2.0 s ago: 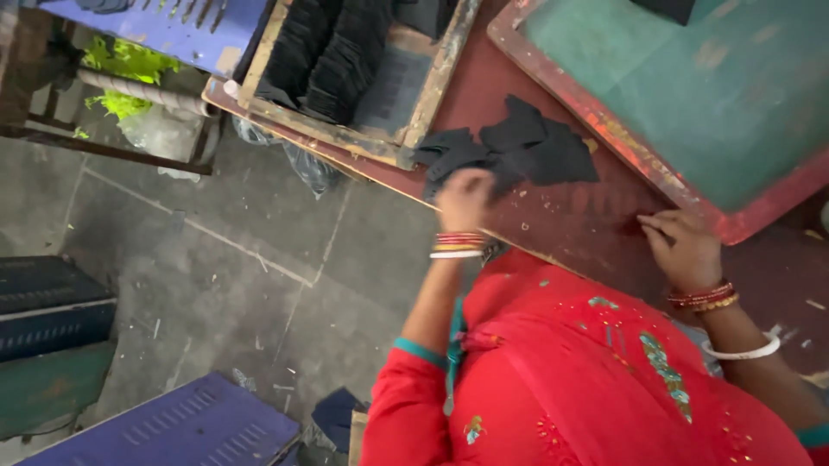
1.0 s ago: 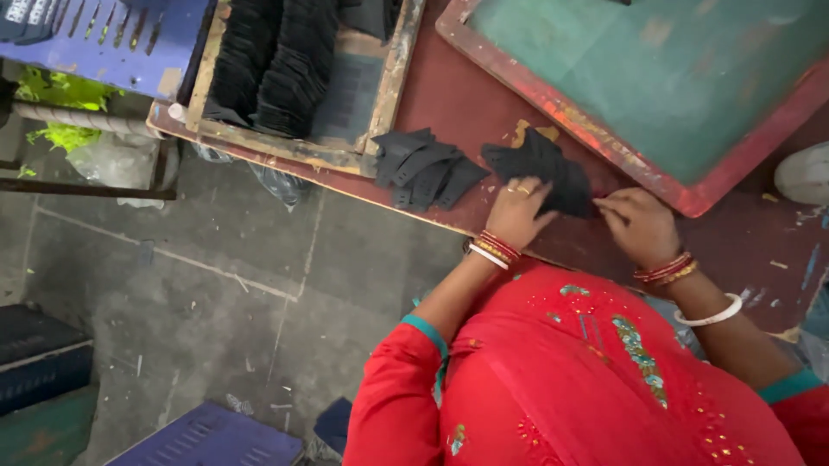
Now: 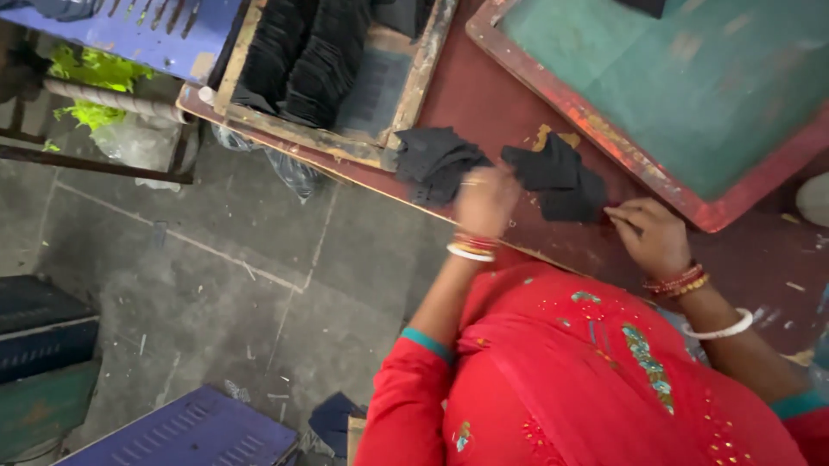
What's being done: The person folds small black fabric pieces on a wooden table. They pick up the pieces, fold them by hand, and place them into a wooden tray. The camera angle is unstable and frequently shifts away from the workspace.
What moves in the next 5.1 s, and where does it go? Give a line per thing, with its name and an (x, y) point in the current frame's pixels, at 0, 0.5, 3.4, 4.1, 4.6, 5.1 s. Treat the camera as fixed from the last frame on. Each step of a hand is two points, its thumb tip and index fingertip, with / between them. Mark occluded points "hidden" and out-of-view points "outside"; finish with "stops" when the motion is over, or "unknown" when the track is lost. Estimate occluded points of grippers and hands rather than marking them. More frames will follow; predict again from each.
loose pile of black fabric pieces: (557, 176) (547, 170) (571, 201) (545, 162) (563, 177) (564, 171)
small dark red rag: (606, 214) (577, 221) hidden hidden (627, 224) (621, 200)
left hand: (514, 189)/(504, 173) (558, 217)/(555, 195) (578, 221)/(582, 211) (560, 215)/(559, 194) (497, 188)/(499, 181) (555, 198)/(548, 169)
right hand: (616, 221)/(610, 211) (588, 227)/(578, 219) (650, 215)/(649, 211) (581, 197)/(573, 189) (633, 228)/(632, 222) (630, 201)/(625, 192)

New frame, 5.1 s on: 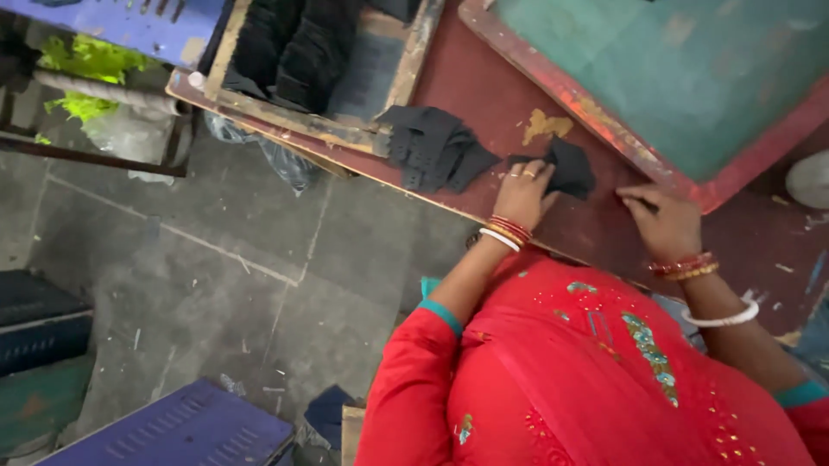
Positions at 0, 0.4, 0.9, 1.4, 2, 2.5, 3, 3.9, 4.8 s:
loose pile of black fabric pieces: (563, 168) (552, 162) (567, 181) (552, 176) (576, 185) (563, 161) (561, 171) (560, 175) (555, 168)
small dark red rag: (619, 199) (623, 201) (627, 202) (582, 202) (621, 209) (582, 190) (591, 211) (571, 215) hidden
left hand: (553, 195)/(547, 166) (557, 203)/(555, 178) (537, 199)/(528, 174) (558, 212)/(554, 188) (514, 180)/(505, 167) (569, 201)/(562, 181) (539, 188)/(537, 175) (550, 204)/(552, 187) (543, 181)/(540, 166)
right hand: (628, 201)/(623, 191) (579, 192)/(569, 182) (632, 210)/(626, 201) (593, 204)/(586, 194) (629, 215)/(623, 207) (592, 188)/(586, 180) (600, 217)/(592, 208) (582, 224)/(572, 217) (570, 176)/(561, 168)

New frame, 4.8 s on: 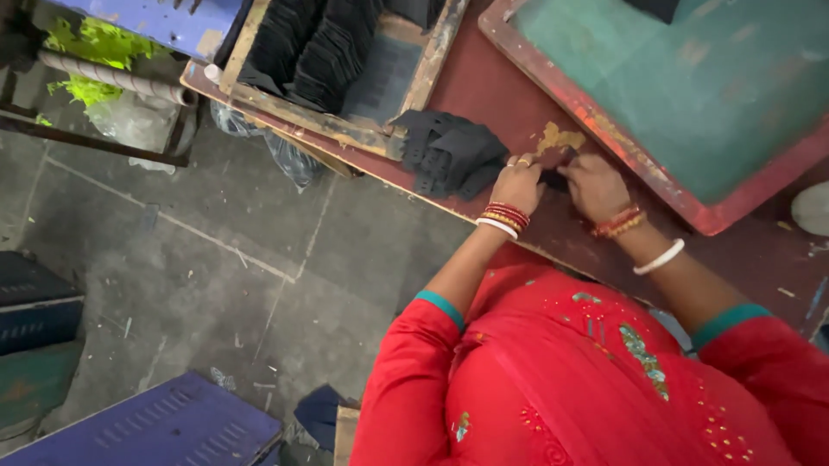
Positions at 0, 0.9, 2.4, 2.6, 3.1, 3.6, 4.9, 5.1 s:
stack of black fabric pieces: (449, 154) (474, 193) (485, 234) (492, 236) (503, 230) (503, 233) (476, 204) (480, 211)
left hand: (542, 189)/(539, 174) (462, 178)/(441, 170) (525, 250)/(484, 234) (521, 253)/(486, 228) (519, 245)/(494, 222) (525, 244)/(501, 210) (499, 223)/(473, 191) (498, 229)/(472, 197)
right hand: (568, 184)/(560, 176) (503, 191)/(507, 146) (532, 221)/(517, 165) (527, 216)/(516, 161) (528, 213)/(530, 175) (535, 220)/(533, 175) (499, 222)/(507, 149) (508, 222)/(509, 157)

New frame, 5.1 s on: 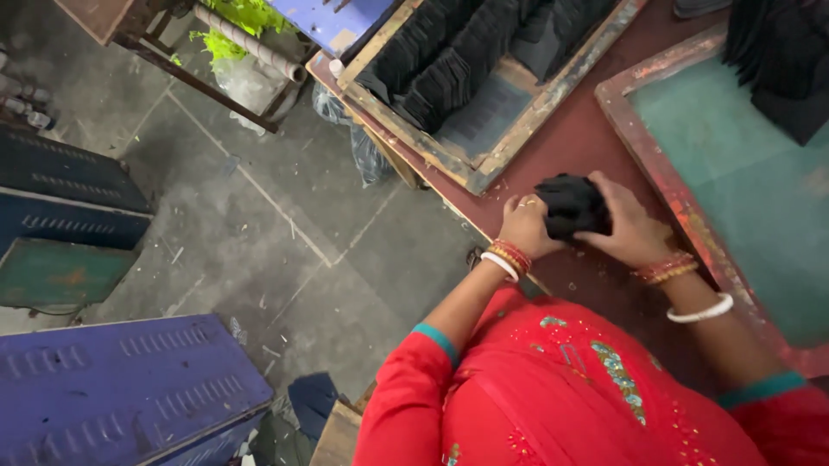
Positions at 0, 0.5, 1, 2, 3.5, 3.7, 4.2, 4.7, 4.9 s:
stack of black fabric pieces: (571, 206) (575, 205) (582, 206) (594, 209) (591, 216) (593, 213) (597, 215) (597, 208) (596, 216)
left hand: (564, 239)/(546, 201) (559, 241)/(543, 198) (571, 250)/(558, 202) (591, 241)/(575, 177) (586, 250)/(574, 187) (592, 245)/(573, 185) (580, 246)/(575, 186) (597, 242)/(579, 181) (594, 251)/(569, 180)
right hand: (579, 233)/(599, 169) (683, 203)/(687, 204) (596, 231)/(604, 205) (591, 234)/(621, 165) (654, 244)/(644, 227) (621, 238)/(620, 227) (591, 243)/(616, 171) (597, 238)/(621, 173) (596, 240)/(622, 178)

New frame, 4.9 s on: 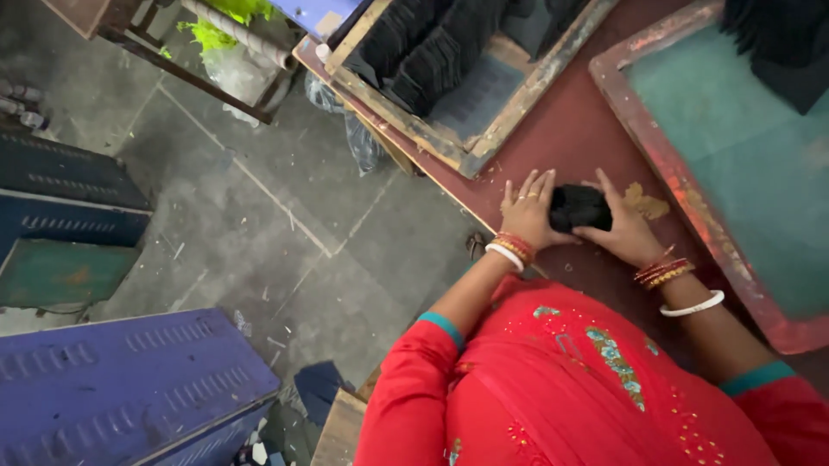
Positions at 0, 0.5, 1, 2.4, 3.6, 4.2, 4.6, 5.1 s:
stack of black fabric pieces: (579, 208) (587, 197) (574, 193) (560, 176) (559, 124) (555, 117) (534, 100) (534, 100)
left hand: (578, 244)/(553, 172) (582, 232)/(566, 170) (572, 217)/(562, 160) (553, 213)/(556, 153) (571, 114)/(559, 75) (548, 138)/(547, 96) (615, 119)/(616, 81) outside
right hand: (579, 233)/(604, 169) (578, 228)/(615, 161) (565, 229)/(600, 174) (556, 206)/(587, 151) (547, 138)/(592, 110) (566, 137)/(588, 94) (689, 132)/(724, 98) (822, 239)/outside

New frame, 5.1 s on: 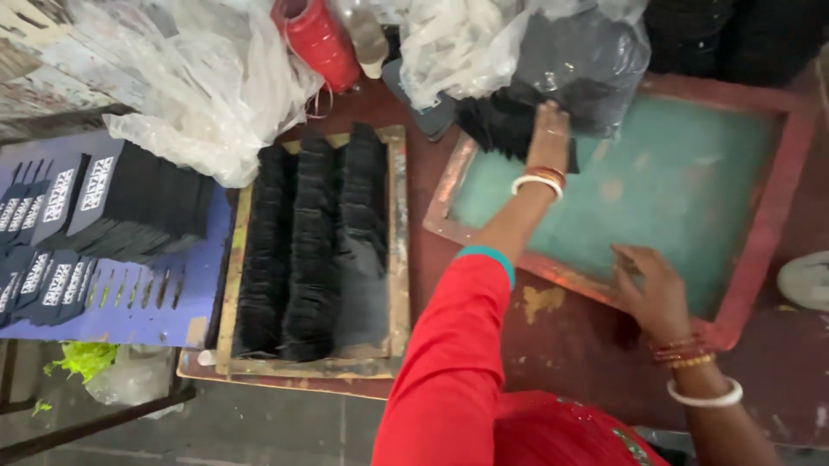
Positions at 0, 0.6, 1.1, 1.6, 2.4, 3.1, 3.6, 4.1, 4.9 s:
bunch of black fabric pieces: (528, 132) (549, 150) (512, 155) (501, 305) (486, 355) (483, 323) (480, 314) (482, 388) (482, 388)
small black fabric piece: hidden hidden hidden hidden hidden (532, 316) (519, 315) (416, 304) (384, 382)
white plastic bottle: (806, 281) (806, 281) (806, 281) (806, 281) (806, 281) (806, 281) (806, 281) (768, 277) (718, 272)
small dark red rag: (624, 333) (624, 333) (624, 333) (624, 333) (558, 308) (545, 311) (529, 312) (574, 339) (738, 236)
left hand: (561, 139)/(563, 110) (534, 156)/(525, 140) (483, 145)/(475, 132) (475, 301)/(448, 259) (524, 329)/(477, 282) (522, 328)/(510, 301) (517, 320)/(509, 302) (418, 323)/(411, 316) (713, 287)/(684, 215)
right hand: (617, 265)/(617, 246) (663, 315)/(658, 298) (668, 324)/(664, 308) (627, 322)/(622, 307) (574, 306)/(560, 297) (554, 314)/(544, 303) (537, 322)/(527, 312) (586, 343)/(578, 329) (744, 242)/(746, 235)

